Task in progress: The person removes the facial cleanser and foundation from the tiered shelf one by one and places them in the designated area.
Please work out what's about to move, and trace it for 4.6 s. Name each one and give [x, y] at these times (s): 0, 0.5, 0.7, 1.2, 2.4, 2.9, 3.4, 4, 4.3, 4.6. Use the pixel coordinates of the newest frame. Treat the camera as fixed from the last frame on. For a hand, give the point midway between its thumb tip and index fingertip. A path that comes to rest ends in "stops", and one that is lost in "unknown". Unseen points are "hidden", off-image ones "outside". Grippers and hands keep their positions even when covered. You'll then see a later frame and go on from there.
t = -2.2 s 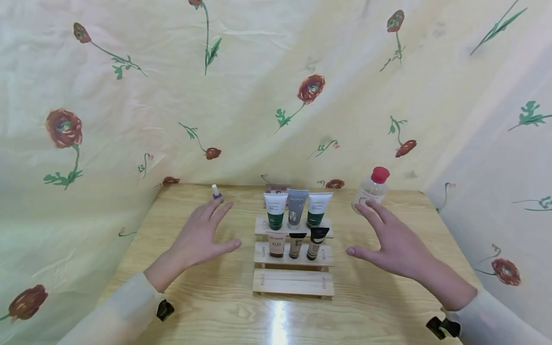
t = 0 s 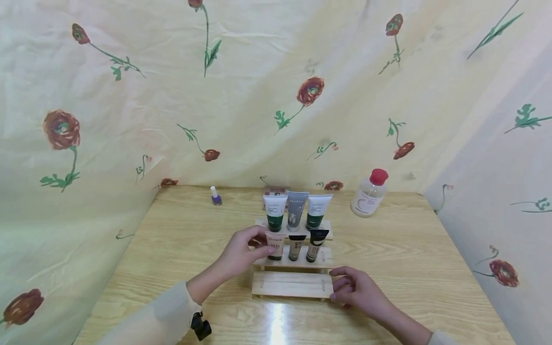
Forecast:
pale pink BB cream tube with black cap: [275, 247] [243, 228] [234, 228] [232, 238] [229, 243] stops
left hand: [282, 244] [251, 223] [244, 222] [240, 230] [236, 235] [250, 225] [291, 244] [304, 248] [305, 247] [297, 244]

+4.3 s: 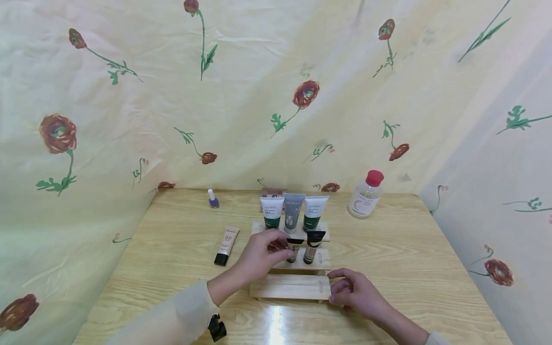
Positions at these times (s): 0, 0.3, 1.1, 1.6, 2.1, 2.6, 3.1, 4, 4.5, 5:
small tan foundation tube with black ends: [294, 250] [286, 248] [221, 235] [212, 239] [212, 242] [212, 243] [209, 249] stops
left hand: [302, 248] [294, 246] [230, 228] [220, 232] [220, 234] [219, 236] [221, 226] [303, 242] [321, 246] [318, 246]

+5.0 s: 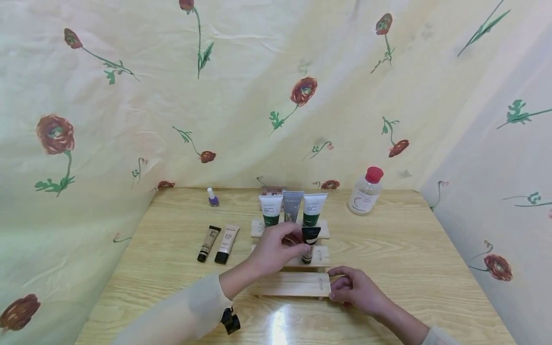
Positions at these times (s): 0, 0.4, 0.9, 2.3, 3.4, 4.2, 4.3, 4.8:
black and beige foundation tube: [309, 244] [271, 241] [207, 229] [191, 243] hidden [190, 241] stops
white and green cleanser tube: [271, 213] [271, 213] [271, 213] [271, 213] [271, 213] [271, 213] [272, 213] [260, 216]
left hand: [317, 244] [279, 240] [216, 223] [202, 232] [248, 209] [278, 211] [278, 211] [267, 211]

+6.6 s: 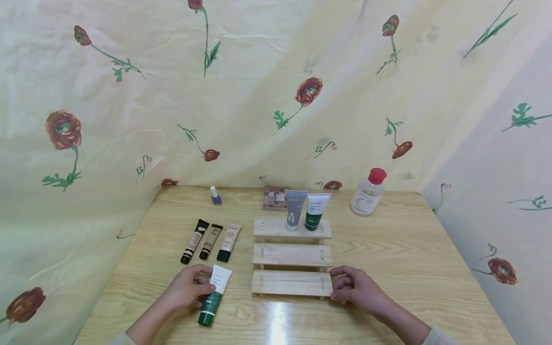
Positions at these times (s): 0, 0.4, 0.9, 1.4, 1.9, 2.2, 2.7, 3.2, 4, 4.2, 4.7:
gray cleanser tube: [294, 210] [294, 210] [294, 210] [294, 210] [295, 210] [296, 210] [289, 207] [251, 226] [194, 279] [193, 286] [192, 292]
left hand: [222, 282] [221, 281] [223, 253] [274, 214] [303, 208] [305, 210] [297, 206] [258, 221] [203, 272] [202, 278] [201, 285]

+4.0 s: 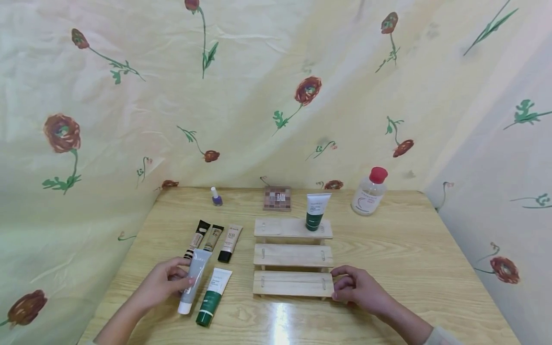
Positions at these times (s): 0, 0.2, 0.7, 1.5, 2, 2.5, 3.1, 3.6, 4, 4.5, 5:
gray cleanser tube: [194, 281] [193, 288] [192, 293] [192, 296] [190, 304] stops
white and green cleanser tube: [316, 212] [316, 212] [316, 212] [316, 212] [316, 212] [316, 212] [316, 212] [315, 212] [316, 211] [288, 211] [219, 231]
left hand: [203, 273] [203, 280] [202, 286] [200, 286] [219, 245] [286, 212] [320, 210] [321, 212] [322, 209] [294, 208] [224, 224]

